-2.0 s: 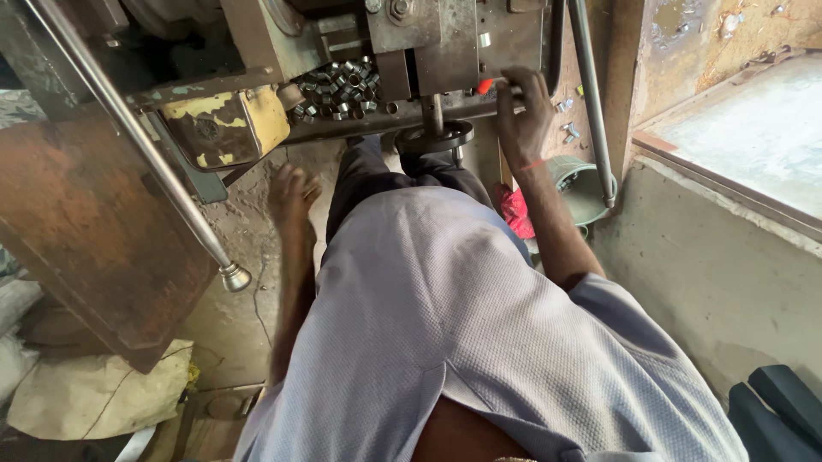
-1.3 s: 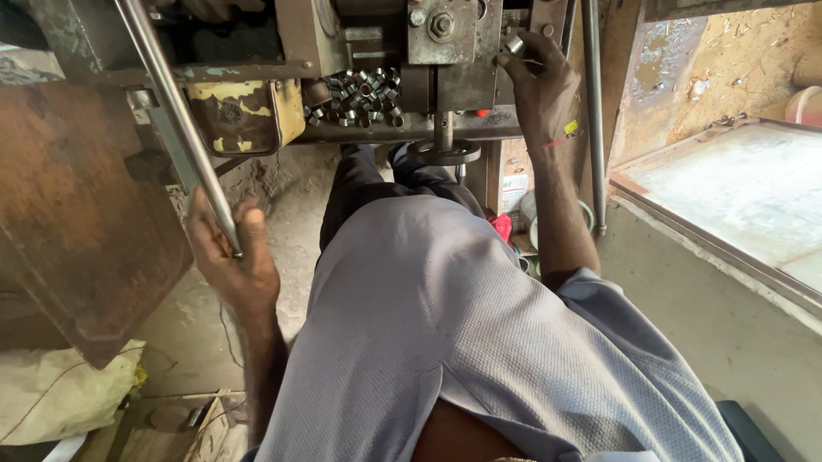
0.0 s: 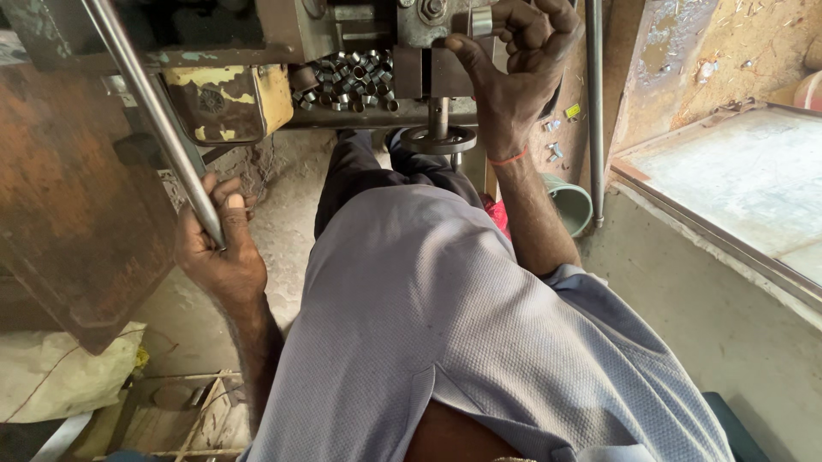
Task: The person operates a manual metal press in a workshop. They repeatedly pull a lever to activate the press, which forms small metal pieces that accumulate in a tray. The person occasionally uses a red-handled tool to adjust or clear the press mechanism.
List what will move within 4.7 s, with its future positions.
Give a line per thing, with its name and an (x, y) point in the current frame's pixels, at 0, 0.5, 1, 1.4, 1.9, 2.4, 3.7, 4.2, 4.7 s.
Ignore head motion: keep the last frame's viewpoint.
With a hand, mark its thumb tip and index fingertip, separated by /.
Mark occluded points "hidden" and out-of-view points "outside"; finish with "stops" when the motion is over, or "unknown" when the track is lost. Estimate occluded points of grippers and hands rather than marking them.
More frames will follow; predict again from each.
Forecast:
long steel lever with knob end: (157, 118) (159, 118) (179, 117) (193, 121) (200, 123) (200, 128) (154, 88) (143, 81) (138, 88)
small shiny metal sleeve: (480, 22) outside outside outside outside hidden hidden hidden hidden
left hand: (233, 196)/(215, 179) (235, 197)/(217, 179) (244, 201)/(226, 181) (247, 202)/(232, 184) (249, 200)/(237, 184) (250, 200)/(235, 184) (233, 198)/(218, 180) stops
right hand: (449, 44)/outside (488, 6)/outside outside outside outside outside unknown

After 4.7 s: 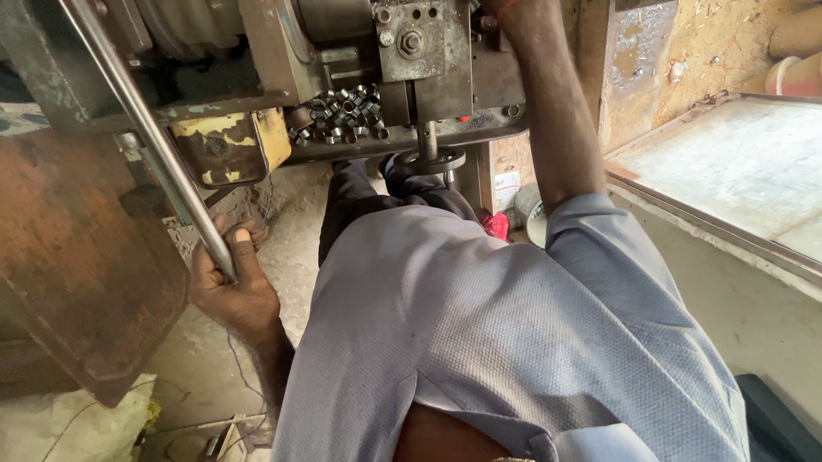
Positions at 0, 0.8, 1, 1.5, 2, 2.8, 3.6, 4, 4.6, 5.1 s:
long steel lever with knob end: (154, 141) (147, 127) (136, 120) (133, 145) (109, 141) (103, 110) (101, 111) (117, 99) (198, 121) (182, 153)
left hand: (241, 231)/(225, 217) (237, 228)/(221, 215) (234, 228)/(220, 216) (218, 220)/(206, 209) (207, 216)/(196, 208) (211, 215)/(201, 205) (208, 211)/(200, 201) (216, 204)/(207, 192) (252, 204)/(242, 191) (242, 220)/(228, 202)
right hand: outside/(500, 4) (468, 22)/outside (480, 54)/(483, 35) (487, 116)/(493, 110) (472, 93)/(488, 83) (463, 81)/(462, 80) (451, 111)/(452, 99) (452, 132)/(455, 116) (474, 146)/(473, 131) (493, 136)/(508, 142)

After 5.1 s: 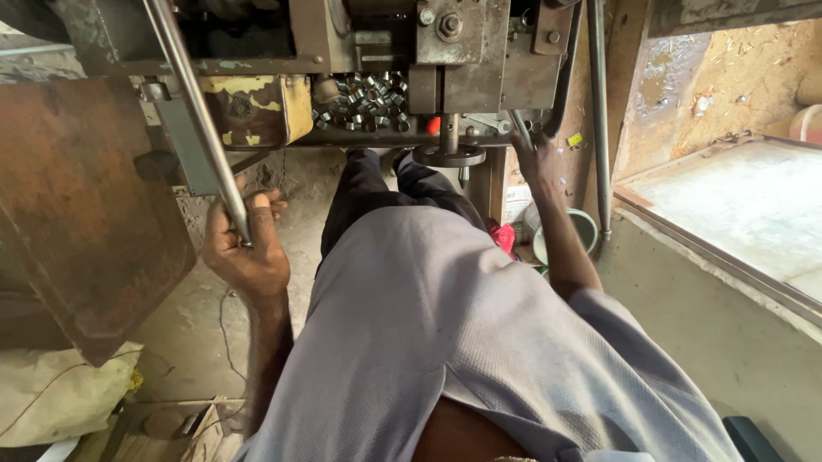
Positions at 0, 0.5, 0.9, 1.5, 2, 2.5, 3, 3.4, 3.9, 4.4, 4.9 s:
long steel lever with knob end: (202, 122) (204, 122) (200, 117) (195, 115) (194, 113) (198, 112) (191, 108) (169, 141) (59, 128) (12, 85) outside
steel wrench: (520, 128) (549, 164) hidden hidden hidden hidden (516, 176) (498, 128) hidden hidden hidden
round metal handwheel: (450, 155) (450, 155) (450, 155) (450, 155) (450, 155) (450, 155) (450, 155) (450, 155) (429, 162) (423, 165) (413, 148)
left hand: (258, 199)/(244, 178) (258, 198)/(238, 172) (259, 196)/(237, 171) (258, 210)/(244, 187) (260, 211)/(243, 188) (262, 211)/(247, 188) (256, 212)/(243, 189) (220, 228)/(218, 214) outside/(2, 235) outside outside
right hand: (516, 136)/(529, 143) (544, 175)/(560, 173) (604, 31)/(620, 20) unknown

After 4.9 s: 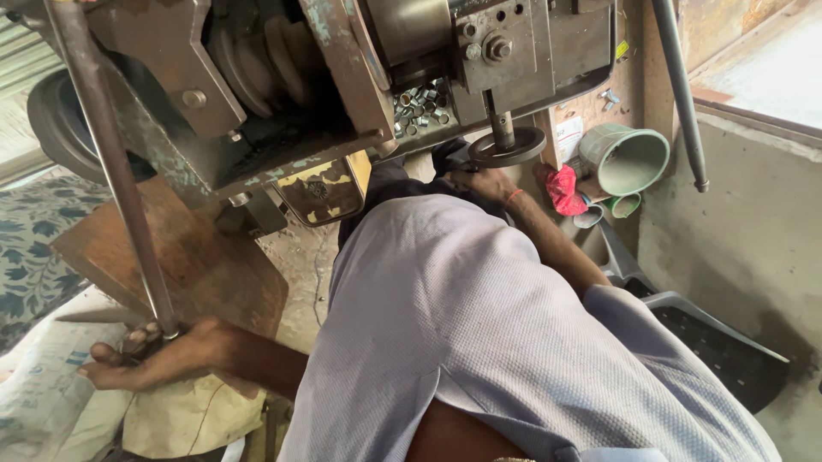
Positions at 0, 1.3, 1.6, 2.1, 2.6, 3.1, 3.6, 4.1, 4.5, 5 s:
long steel lever with knob end: (116, 169) (118, 168) (117, 170) (117, 172) (114, 177) (122, 182) (129, 190) (129, 186) stops
round metal handwheel: (506, 146) (493, 128) (493, 130) (486, 126) (484, 127) (485, 138) (487, 144) (487, 143) (481, 138) (479, 138)
left hand: (83, 376)/(99, 343) (86, 362)/(102, 337) (81, 363)/(99, 337) (84, 359)/(103, 335) (87, 361)/(100, 338) (82, 359)/(98, 338) (93, 359)/(109, 334) (83, 362)/(105, 341) stops
right hand: (452, 177)/(456, 182) (533, 153)/(527, 139) (483, 179)/(484, 186) (544, 147)/(513, 166) (557, 138)/(530, 168) (464, 165)/(472, 167) (476, 162)/(482, 152) (497, 172)/(495, 161) (480, 168)/(481, 180) (556, 139)/(525, 171)

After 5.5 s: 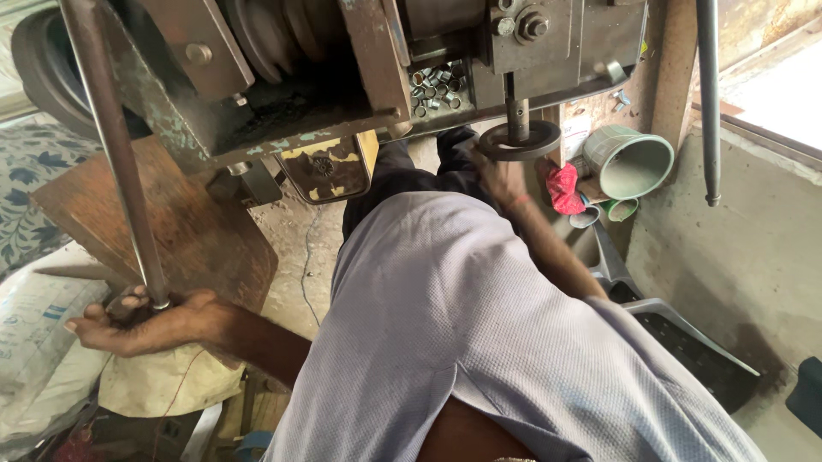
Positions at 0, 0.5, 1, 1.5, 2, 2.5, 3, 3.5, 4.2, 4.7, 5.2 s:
left hand: (74, 333)/(95, 311) (89, 332)/(93, 312) (70, 332)/(95, 307) (72, 333)/(87, 307) (78, 329)/(76, 303) (65, 332)/(92, 306) (62, 327)/(90, 307) (67, 333)/(89, 310) (66, 333)/(91, 304) (82, 333)/(95, 306) (68, 328)/(96, 309)
right hand: (476, 159)/(470, 142) (505, 140)/(506, 132) (542, 154)/(536, 141) (562, 138)/(526, 151) (536, 143)/(522, 165) (507, 172)/(500, 174) (470, 159)/(477, 154) (509, 153)/(506, 174) (489, 156)/(487, 161) (473, 157)/(481, 149) (531, 164)/(520, 158)

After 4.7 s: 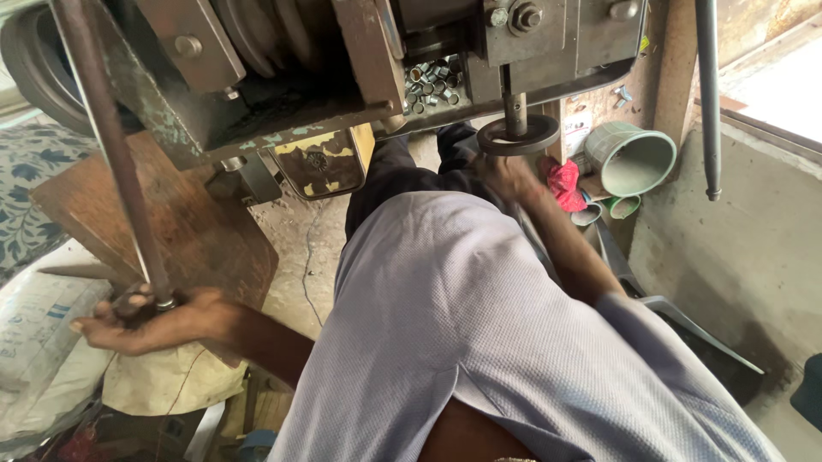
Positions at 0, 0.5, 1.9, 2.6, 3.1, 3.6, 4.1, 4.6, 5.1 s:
right hand: (474, 156)/(482, 148) (532, 162)/(521, 157) (544, 144)/(536, 145) (515, 163)/(501, 171) (545, 138)/(522, 160) (585, 127)/(545, 157) (550, 157)/(541, 162) (488, 147)/(487, 143) (498, 155)/(496, 165)

